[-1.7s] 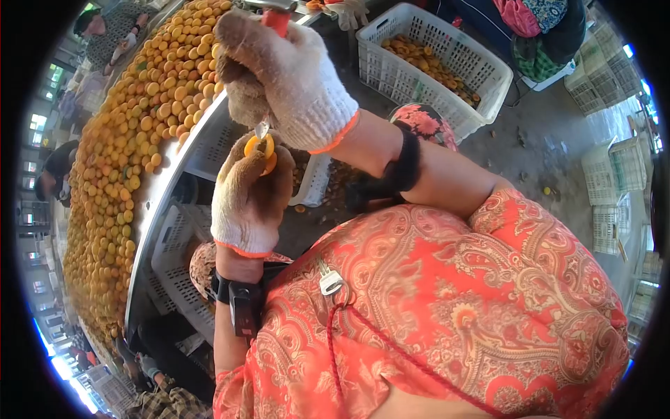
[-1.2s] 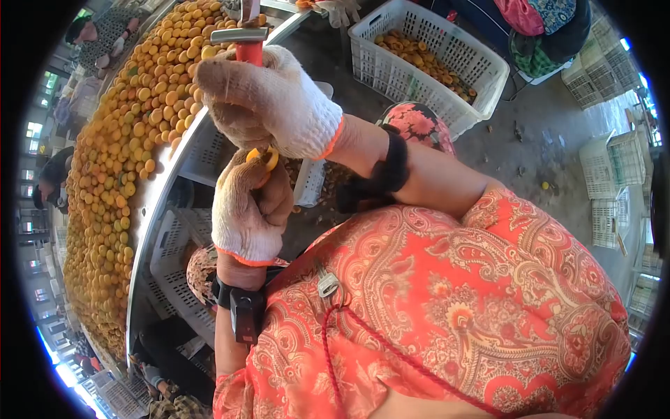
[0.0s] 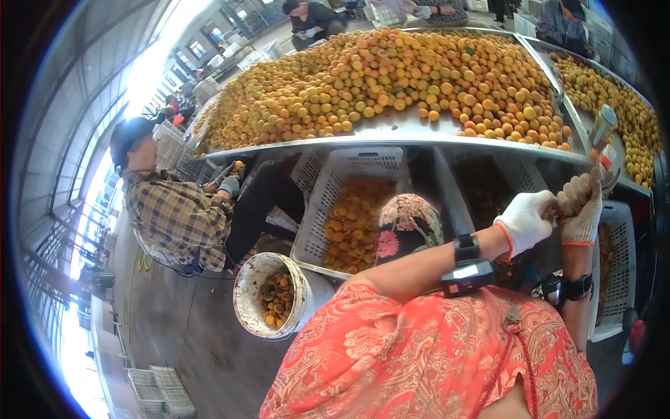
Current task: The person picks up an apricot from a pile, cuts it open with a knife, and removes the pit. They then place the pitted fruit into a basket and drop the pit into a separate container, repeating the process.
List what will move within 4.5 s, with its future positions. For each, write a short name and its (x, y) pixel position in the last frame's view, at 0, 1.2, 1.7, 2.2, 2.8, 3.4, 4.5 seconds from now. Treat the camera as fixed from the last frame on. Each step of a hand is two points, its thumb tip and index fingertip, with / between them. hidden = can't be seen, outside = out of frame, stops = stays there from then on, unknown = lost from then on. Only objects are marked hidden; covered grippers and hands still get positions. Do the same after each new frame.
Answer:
red-handled curved knife: (597, 173) (582, 212) (579, 215) (568, 203) (558, 203) (564, 186) (567, 209)
apricot: (552, 212) (356, 177) hidden hidden hidden hidden hidden
apricot: hidden hidden hidden hidden hidden (536, 136) (562, 169)
left hand: (552, 222)/(556, 210) (352, 159)/(360, 163) (434, 124)/(436, 120) (490, 121)/(493, 117) (512, 128)/(503, 123) (534, 145)/(538, 126) (562, 188)/(564, 149)
right hand: (596, 168)/(590, 197) (580, 184)/(578, 210) (579, 191)/(576, 210) (561, 196)/(559, 202) (551, 200)/(548, 208) (558, 189)/(554, 196) (562, 213)/(559, 215)

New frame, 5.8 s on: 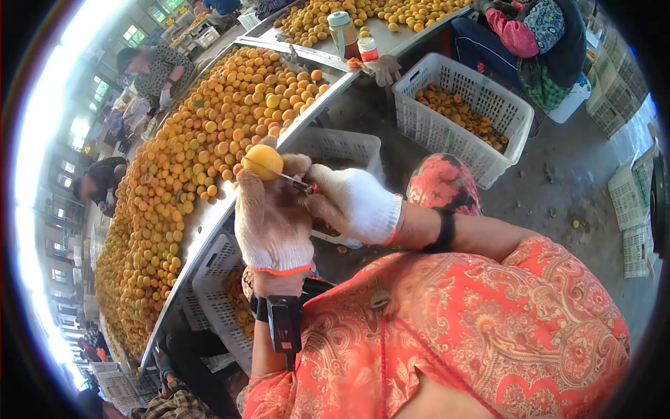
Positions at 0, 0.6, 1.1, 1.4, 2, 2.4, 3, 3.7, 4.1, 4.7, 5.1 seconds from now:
red-handled curved knife: (308, 188) (309, 181) (314, 177) (313, 177) (317, 148) (300, 174) (306, 162) (312, 165) (317, 153) (333, 152) (393, 124)
apricot: (262, 162) (268, 161) (281, 157) (286, 159) hidden hidden hidden (303, 195) (309, 194) (309, 182) (257, 204)
left hand: (254, 173)/(273, 144) (249, 167)/(274, 149) (255, 161)/(289, 149) (276, 164)/(288, 154) (303, 171)/(310, 153) (288, 180)/(312, 166) (281, 172)/(305, 164) (320, 197)/(312, 173) (329, 200)/(316, 189) (324, 194)/(313, 159) (254, 179)/(257, 172)
right hand: (306, 203)/(312, 190) (310, 196)/(315, 181) (310, 192)/(317, 175) (309, 191)/(316, 179) (300, 160)/(315, 151) (290, 187)/(309, 174) (300, 177)/(309, 164) (309, 179)/(312, 162) (302, 170)/(307, 179) (316, 164)/(327, 169) (377, 139)/(374, 145)

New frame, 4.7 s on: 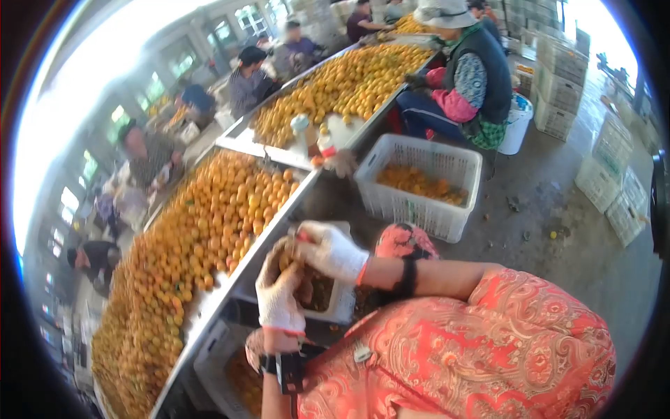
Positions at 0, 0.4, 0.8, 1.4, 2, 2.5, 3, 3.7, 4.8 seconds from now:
red-handled curved knife: (300, 236) (338, 210) (301, 288) (300, 337) (304, 306) (308, 306) (309, 299) (315, 296) (310, 257)
apricot: (287, 258) (252, 279) (235, 262) (281, 247) (263, 241) (261, 238) (259, 236) (260, 240) (276, 272)
left hand: (298, 265)/(288, 242) (248, 260)/(250, 255) (223, 245)/(233, 245) (279, 234)/(277, 233) (273, 243)/(263, 238) (277, 240)/(271, 243) (267, 237)/(258, 230) (269, 239)/(261, 229) (283, 279)/(271, 245)
right hand: (290, 245)/(299, 248) (329, 222)/(329, 226) (301, 305)/(298, 300) (307, 351)/(294, 340) (297, 331)/(304, 322) (308, 332)/(302, 325) (309, 328)/(307, 326) (315, 318)/(309, 314) (309, 268)/(316, 273)

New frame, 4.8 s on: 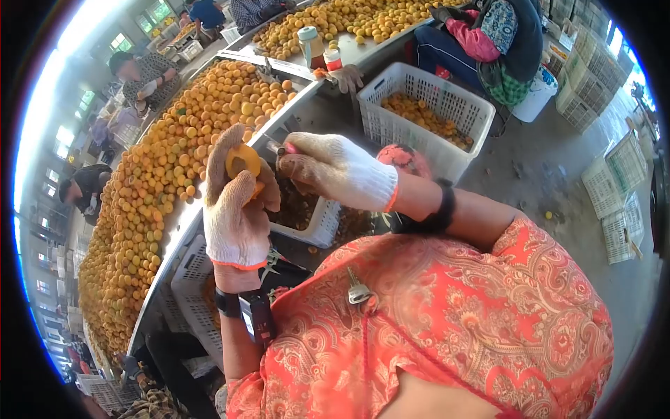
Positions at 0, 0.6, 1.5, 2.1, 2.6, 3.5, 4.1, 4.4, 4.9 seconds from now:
red-handled curved knife: (287, 149) (348, 74) (348, 66) (290, 155) (274, 162) (292, 155) (308, 142) (323, 127) (350, 96)
apricot: (243, 163) (291, 167) (291, 160) (282, 192) (272, 196) (211, 216) (204, 307) hidden hidden
left hand: (248, 171)/(243, 134) (306, 176)/(297, 144) (304, 163)/(301, 145) (263, 161)/(276, 153) (251, 170)/(263, 159) (201, 206)/(210, 202) (188, 302)/(185, 298) (191, 286)/(192, 283) (302, 177)/(307, 165)
right hand: (283, 161)/(291, 170) (316, 57)/(317, 101) (321, 52)/(321, 89) (274, 174)/(282, 152) (258, 177)/(266, 163) (286, 167)/(288, 158) (304, 155)/(306, 158) (308, 124)/(311, 128) (345, 84)/(344, 93)

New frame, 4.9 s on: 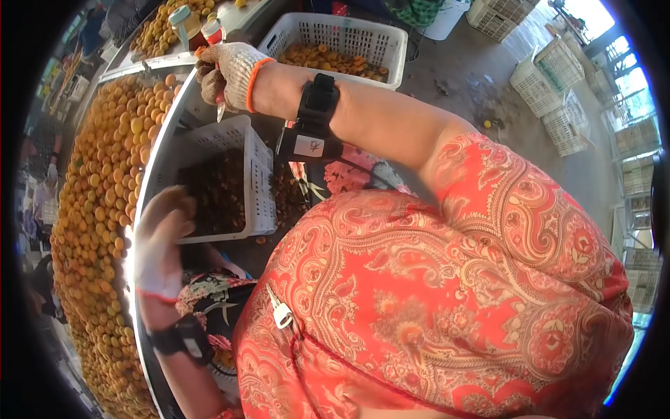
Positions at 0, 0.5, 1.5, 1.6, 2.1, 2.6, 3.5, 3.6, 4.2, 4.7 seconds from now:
red-handled curved knife: (215, 65) (266, 35) (201, 112) (195, 112) (181, 127) (196, 110) (67, 298) (68, 294) (76, 274) (77, 282)
apricot: hidden hidden hidden hidden (104, 184) (94, 187) (56, 305) (53, 302) (50, 308) (55, 308)
left hand: (176, 217)/(180, 192) (345, 131)/(366, 122) (145, 193)/(156, 184) (120, 205)/(129, 200) (109, 190)/(106, 176) (100, 186)/(97, 178) (71, 327)/(45, 284) (65, 317)/(42, 277) (54, 312)/(43, 293) (52, 313)/(49, 295)
right hand: (203, 53)/(205, 65) (256, 18)/(253, 27) (194, 126)/(200, 126) (189, 130)/(195, 133) (175, 140)/(181, 143) (189, 121)/(198, 125) (80, 329)/(79, 305) (81, 322)/(81, 302) (86, 289)/(84, 280) (87, 296)/(83, 283)

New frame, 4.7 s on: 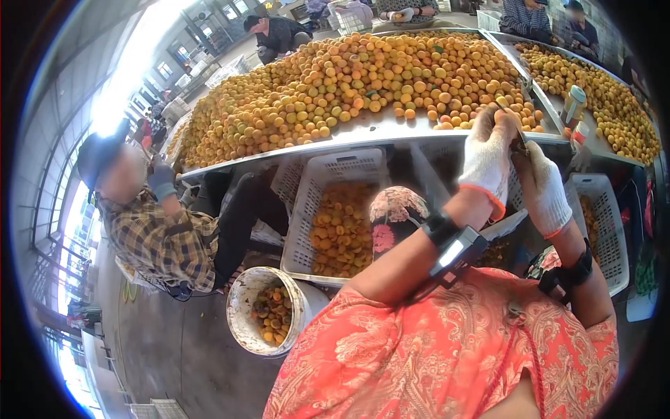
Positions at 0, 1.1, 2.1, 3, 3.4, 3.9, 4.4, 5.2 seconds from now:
red-handled curved knife: (521, 147) (534, 149) (509, 152) (535, 140) (528, 149) (565, 140) (567, 145) (566, 151)
apricot: (507, 118) (521, 129) (501, 134) hidden hidden (517, 160) (519, 176) hidden
left hand: (507, 115)/(507, 109) (530, 137)/(523, 115) (491, 125)/(499, 131) (519, 145)/(525, 156) (514, 148)/(524, 168) (515, 138)/(528, 156) (511, 134)/(543, 162) (547, 127)/(602, 102)
right hand: (518, 158)/(516, 149) (526, 160)/(526, 157) (502, 165)/(509, 157) (532, 144)/(527, 147) (517, 153)/(520, 152) (557, 145)/(549, 157) (560, 144)/(549, 156) (562, 149)/(552, 158)

